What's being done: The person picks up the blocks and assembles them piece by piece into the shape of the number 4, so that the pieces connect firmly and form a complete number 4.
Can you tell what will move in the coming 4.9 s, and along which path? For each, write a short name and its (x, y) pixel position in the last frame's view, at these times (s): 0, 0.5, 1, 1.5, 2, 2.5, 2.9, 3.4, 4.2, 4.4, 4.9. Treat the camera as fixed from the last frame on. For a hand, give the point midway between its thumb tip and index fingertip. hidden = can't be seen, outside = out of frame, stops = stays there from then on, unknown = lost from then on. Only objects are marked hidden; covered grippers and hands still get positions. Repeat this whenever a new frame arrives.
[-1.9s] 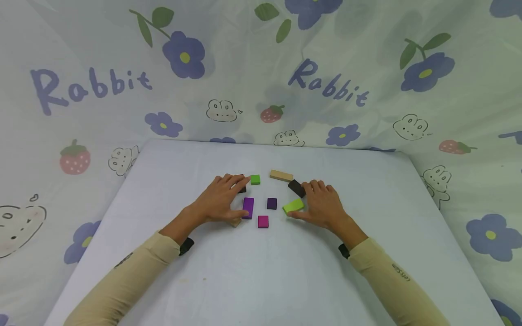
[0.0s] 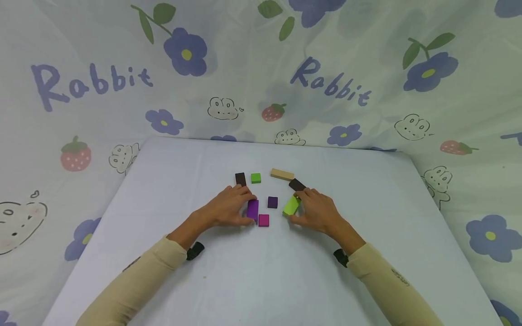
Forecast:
purple rectangular block: (253, 210) (262, 226) (268, 239) (267, 228) (268, 213) (268, 206) stops
lime green rectangular block: (291, 206) (291, 213) (290, 218) (287, 224) (282, 227) (276, 229) (272, 229) (270, 227) stops
magenta square block: (263, 220) (265, 219) (267, 217) (266, 208) (268, 194) (269, 187) stops
dark purple square block: (272, 202) (272, 202) (272, 202) (272, 202) (277, 193) stops
left hand: (245, 212) (256, 229) (261, 242) (260, 230) (262, 215) (262, 206) (262, 202) stops
right hand: (284, 207) (283, 215) (283, 220) (278, 225) (274, 229) (268, 231) (264, 230) (262, 228) stops

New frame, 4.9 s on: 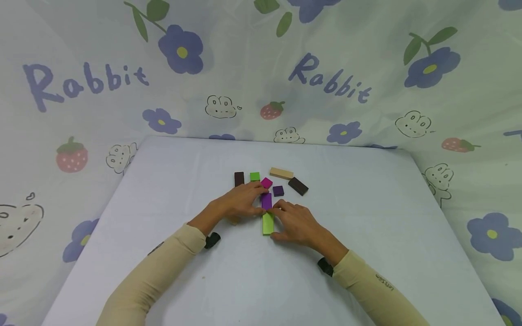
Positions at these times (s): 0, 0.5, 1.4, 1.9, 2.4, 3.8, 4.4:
right hand: (261, 225) (261, 226) (262, 226) (264, 221) (270, 213) (276, 190) (275, 191)

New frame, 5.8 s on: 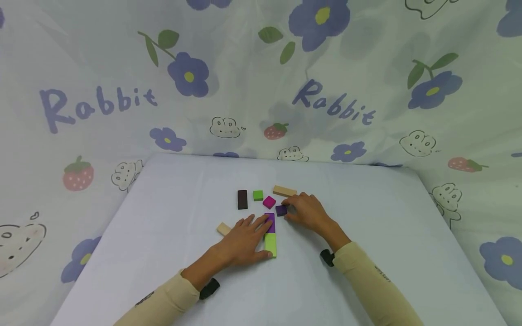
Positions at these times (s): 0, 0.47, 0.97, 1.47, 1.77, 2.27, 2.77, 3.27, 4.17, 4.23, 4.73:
dark purple square block: (281, 210) (281, 211) (278, 208) (273, 207) stops
right hand: (276, 213) (276, 213) (273, 210) (267, 209) (265, 209) (264, 210) (264, 210) (272, 202) (293, 201) stops

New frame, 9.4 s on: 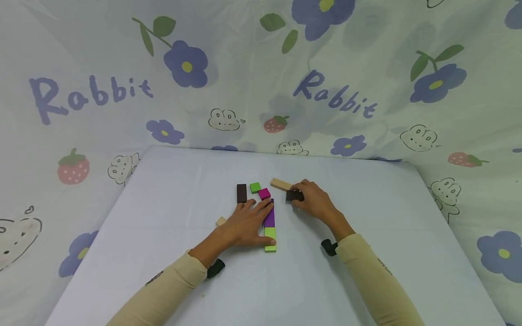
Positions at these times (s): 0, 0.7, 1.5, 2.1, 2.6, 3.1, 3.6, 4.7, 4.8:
dark brown rectangular block: (294, 196) (289, 198) (287, 200) (284, 201) stops
right hand: (284, 197) (278, 200) (275, 203) stops

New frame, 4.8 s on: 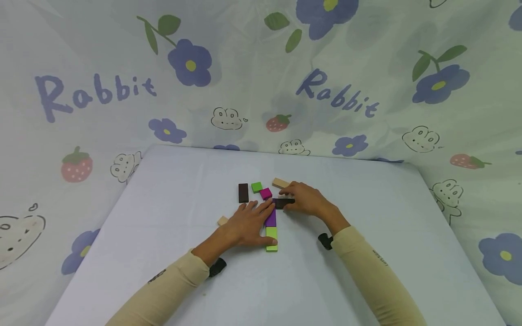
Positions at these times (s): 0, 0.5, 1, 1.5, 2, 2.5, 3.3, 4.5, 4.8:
right hand: (273, 203) (281, 191) (279, 186) (277, 185) (272, 187) (273, 187) (277, 184) (269, 185) (267, 186)

